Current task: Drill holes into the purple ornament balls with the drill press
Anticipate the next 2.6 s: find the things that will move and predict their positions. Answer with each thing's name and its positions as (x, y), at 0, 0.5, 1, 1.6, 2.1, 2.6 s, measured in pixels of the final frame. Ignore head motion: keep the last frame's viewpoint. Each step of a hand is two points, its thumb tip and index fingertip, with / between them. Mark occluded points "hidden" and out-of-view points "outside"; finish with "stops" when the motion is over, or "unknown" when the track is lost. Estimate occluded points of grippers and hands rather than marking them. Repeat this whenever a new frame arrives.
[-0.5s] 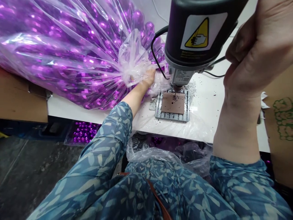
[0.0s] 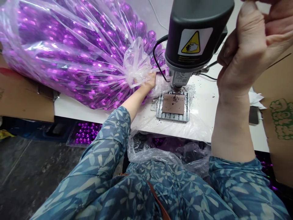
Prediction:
purple ornament ball: hidden (154, 82) (162, 98) (166, 101) (173, 102) (174, 101)
left hand: (155, 77)/(156, 74) (155, 79)/(152, 77) (157, 94)/(164, 94) (168, 104)/(164, 95) (176, 106)/(173, 97) (178, 107)/(173, 97)
right hand: outside outside (249, 6)/(229, 11) unknown

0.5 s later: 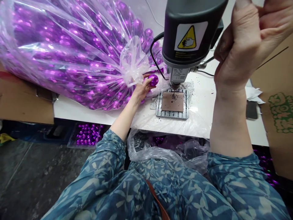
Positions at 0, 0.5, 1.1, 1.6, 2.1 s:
purple ornament ball: (153, 80) (161, 96) (166, 99) (173, 99) (173, 99)
left hand: (153, 78)/(151, 76) (156, 93)/(163, 92) (168, 102)/(163, 93) (176, 104)/(172, 95) (177, 104)/(172, 94)
right hand: outside outside/(225, 5) unknown

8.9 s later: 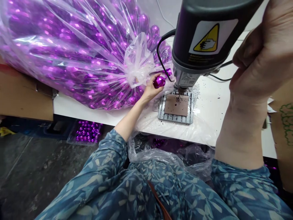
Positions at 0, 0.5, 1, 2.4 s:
purple ornament ball: (159, 82) (162, 99) (170, 101) (177, 101)
left hand: (165, 88)/(163, 76) (161, 96)/(165, 93) (172, 102)/(168, 96) (180, 107)/(175, 97)

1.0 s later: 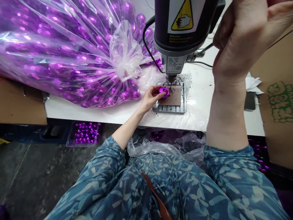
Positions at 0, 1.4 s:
purple ornament ball: (164, 92) (171, 92)
left hand: (166, 93)/(161, 87) (174, 98)/(169, 88)

